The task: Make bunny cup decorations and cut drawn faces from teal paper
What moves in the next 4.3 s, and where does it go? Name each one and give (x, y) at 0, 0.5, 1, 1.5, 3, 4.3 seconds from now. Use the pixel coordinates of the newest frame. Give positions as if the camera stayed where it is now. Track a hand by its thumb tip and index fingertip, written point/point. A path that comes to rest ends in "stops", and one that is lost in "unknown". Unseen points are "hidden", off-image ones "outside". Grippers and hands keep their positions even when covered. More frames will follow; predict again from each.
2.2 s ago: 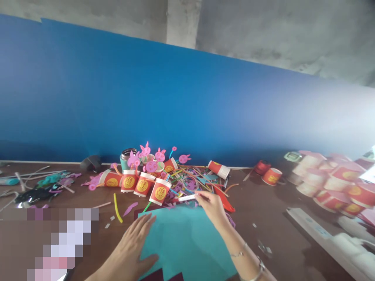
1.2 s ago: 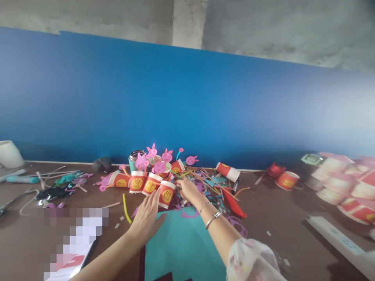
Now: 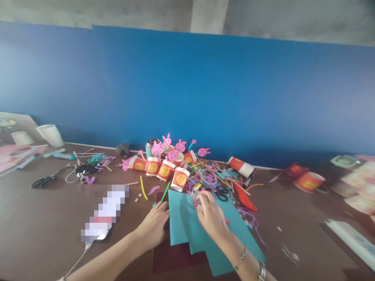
white marker with red end: (226, 221) (226, 221) (226, 222) (226, 223) hidden (209, 193)
teal paper sheet: (202, 233) (201, 231) (222, 231) (228, 228) (191, 215) (185, 218)
clear tape roll: (196, 199) (195, 198) (197, 200) (199, 202) (193, 233) (195, 237)
left hand: (169, 227)/(179, 219) (195, 241)/(208, 230) (196, 234)/(196, 205) (197, 218)/(203, 212) (174, 219)/(182, 206) (200, 202)/(202, 204)
right hand: (200, 206)/(196, 201) (200, 206)/(196, 203) (202, 207)/(195, 197) (201, 206)/(196, 198) (199, 244)/(196, 241) (206, 189)/(200, 192)

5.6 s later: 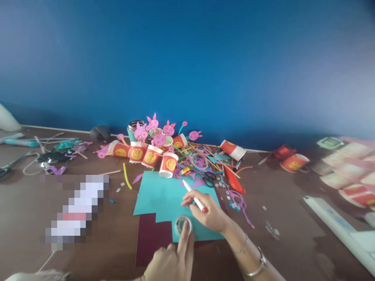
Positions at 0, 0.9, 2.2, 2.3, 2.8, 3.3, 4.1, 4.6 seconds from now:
white marker with red end: (195, 197) (188, 210) (178, 200) (175, 202) (170, 205) (170, 203) (192, 202) (208, 223)
left hand: (177, 257)/(193, 235) (185, 259)/(188, 237) (179, 259)/(193, 239) (180, 261)/(194, 240) (183, 260)/(194, 239) (184, 257)/(193, 238) stops
right hand: (192, 205)/(185, 201) (198, 236)/(177, 217) (173, 194)/(176, 206) (169, 195)/(174, 207) (162, 203)/(170, 213) (164, 200)/(170, 210) (188, 197)/(189, 208) (203, 220)/(199, 225)

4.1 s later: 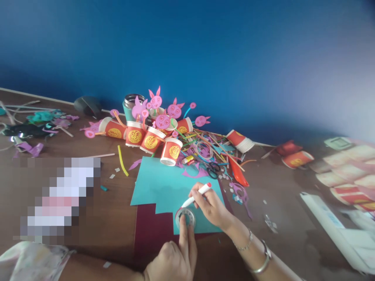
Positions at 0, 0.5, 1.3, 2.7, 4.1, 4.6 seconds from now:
white marker with red end: (196, 195) (212, 218) (220, 234) (205, 196) (186, 232) (176, 221)
teal paper sheet: (175, 190) (175, 190) (175, 190) (187, 179) (198, 211) (198, 211)
clear tape roll: (185, 219) (185, 219) (185, 219) (184, 193) stops
left hand: (185, 246)/(192, 228) (187, 249)/(192, 228) (184, 247)/(192, 229) (188, 204)/(188, 195) (185, 189)/(187, 190) (185, 188)/(186, 190)
right hand: (193, 190)/(192, 200) (208, 215)/(202, 219) (213, 239)/(204, 228) (204, 201)/(197, 197) (183, 229)/(175, 224) (177, 217)/(169, 212)

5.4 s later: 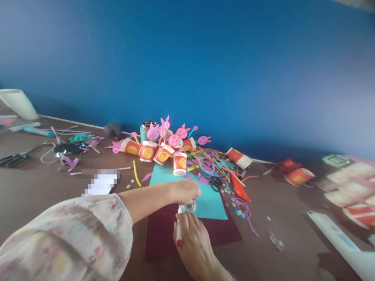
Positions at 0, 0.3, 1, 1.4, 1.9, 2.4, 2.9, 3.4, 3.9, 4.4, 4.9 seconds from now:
white marker with red end: (179, 226) (180, 229) (182, 229) (180, 226) (176, 225) (176, 228) (192, 233) (206, 220) (210, 204) (208, 198) (212, 194)
right hand: (182, 222)/(176, 222) (182, 225)/(177, 223) (183, 225)/(176, 220) (182, 222)/(176, 218) (180, 221)/(174, 219) (180, 224)/(174, 221) (190, 231)/(184, 227) (202, 219)/(199, 225) (205, 201)/(206, 209) (204, 194)/(204, 202) (211, 188)/(209, 197)

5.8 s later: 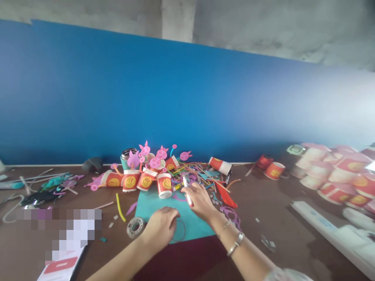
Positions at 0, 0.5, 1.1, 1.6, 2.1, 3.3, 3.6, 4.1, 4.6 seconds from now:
white marker with red end: (187, 191) (182, 187) (195, 192) (200, 199) (201, 201) (203, 201) (203, 200) (202, 201) (209, 199)
clear tape roll: (135, 228) (135, 228) (135, 228) (135, 228) (135, 228) (192, 228) (192, 226) (193, 231) (193, 230)
red marker cap: hidden (165, 213) (174, 209) (172, 208) hidden (176, 194) stops
left hand: (173, 220)/(180, 222) (174, 207)/(175, 206) (172, 201)/(173, 210) (171, 209)/(175, 207) (176, 201)/(177, 202) (193, 242)/(191, 211) (190, 238)/(190, 213) (194, 247)/(194, 225) (194, 247)/(193, 225)
right hand: (188, 197)/(181, 194) (184, 193)/(177, 189) (191, 191)/(187, 188) (202, 193)/(199, 197) (201, 196)/(197, 200) (204, 194)/(199, 197) (204, 195)/(199, 197) (203, 195)/(199, 198) (205, 197)/(203, 197)

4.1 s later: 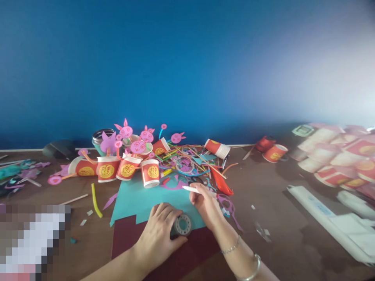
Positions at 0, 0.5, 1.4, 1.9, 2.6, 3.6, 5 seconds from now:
white marker with red end: (195, 190) (203, 189) (203, 236) (201, 236) (195, 250) (197, 215) (211, 200)
clear tape roll: (182, 225) (183, 224) (181, 225) (181, 224) (179, 224) (180, 224) (192, 222)
left hand: (184, 238)/(184, 215) (183, 238)/(184, 216) (186, 238)/(183, 217) (186, 236)/(183, 217) (182, 235)/(183, 217) (187, 240)/(182, 218) (194, 236)/(190, 213)
right hand: (196, 184)/(192, 187) (198, 187)/(196, 187) (194, 230)/(195, 234) (193, 232)/(192, 234) (191, 236)/(189, 243) (189, 217)/(192, 223) (210, 194)/(210, 198)

